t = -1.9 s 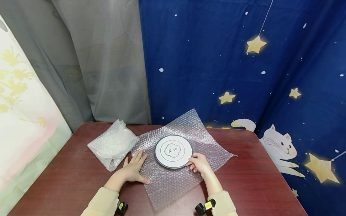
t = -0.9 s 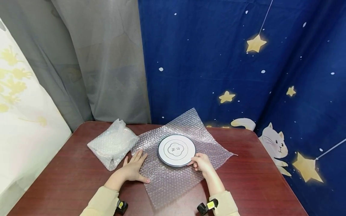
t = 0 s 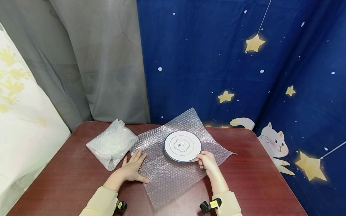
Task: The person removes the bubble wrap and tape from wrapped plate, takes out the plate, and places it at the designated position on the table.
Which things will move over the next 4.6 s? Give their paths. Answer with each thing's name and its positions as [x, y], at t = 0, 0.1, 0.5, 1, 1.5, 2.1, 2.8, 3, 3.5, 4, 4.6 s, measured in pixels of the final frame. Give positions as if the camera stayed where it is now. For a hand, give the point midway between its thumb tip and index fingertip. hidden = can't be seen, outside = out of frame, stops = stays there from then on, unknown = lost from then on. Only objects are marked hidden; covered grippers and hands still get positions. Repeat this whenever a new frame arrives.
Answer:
white plate with dark blue rim: [183, 146] [183, 145] [191, 142] [198, 140] [207, 139] [216, 138] [227, 141] [230, 141] [235, 143] [237, 144] [240, 142]
right hand: [193, 157] [195, 156] [201, 155] [207, 153] [215, 153] [222, 152] [231, 153] [233, 154] [238, 155] [240, 155] [244, 154]

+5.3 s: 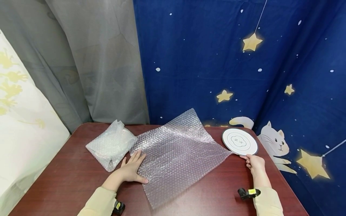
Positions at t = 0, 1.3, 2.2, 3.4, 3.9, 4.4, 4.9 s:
right hand: [243, 155] [239, 157] [223, 147] [176, 147] [163, 147] [152, 149] [143, 150]

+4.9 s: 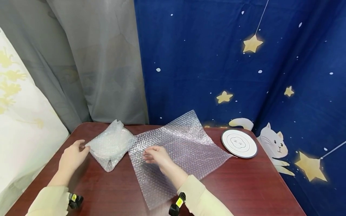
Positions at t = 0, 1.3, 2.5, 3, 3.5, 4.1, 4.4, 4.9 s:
bubble-wrapped plate: [112, 145] [112, 145] [112, 145] [111, 144] [110, 144] [108, 144] [107, 143] [105, 142]
right hand: [141, 151] [128, 151] [121, 152] [121, 151] [119, 150] [118, 150] stops

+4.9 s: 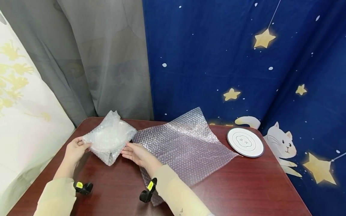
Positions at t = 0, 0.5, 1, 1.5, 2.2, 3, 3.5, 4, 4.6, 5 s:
bubble-wrapped plate: [110, 137] [109, 137] [112, 134] [119, 135] [130, 136] [147, 139] [157, 141] [170, 144] [179, 145] [181, 145]
left hand: [85, 141] [84, 140] [86, 137] [92, 137] [103, 139] [121, 142] [133, 144] [146, 147] [156, 148] [158, 148]
right hand: [121, 144] [122, 144] [125, 142] [132, 143] [144, 144] [161, 148] [173, 151] [186, 153] [194, 154] [196, 154]

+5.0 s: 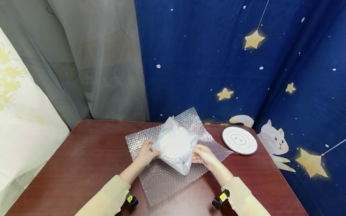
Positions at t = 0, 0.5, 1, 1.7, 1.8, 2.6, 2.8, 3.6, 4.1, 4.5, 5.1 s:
right hand: [191, 153] [192, 153] [190, 153] [191, 151] [190, 151] [188, 152] [188, 153] [186, 157] stops

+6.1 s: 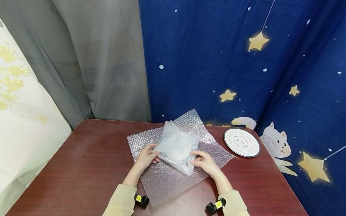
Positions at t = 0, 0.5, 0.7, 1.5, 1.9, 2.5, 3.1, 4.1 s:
left hand: [155, 149] [153, 148] [152, 147] [150, 147] [149, 147] [145, 151] [141, 151] [136, 144]
right hand: [188, 159] [189, 156] [189, 154] [191, 148] [193, 143] [194, 141] [194, 143] [194, 147]

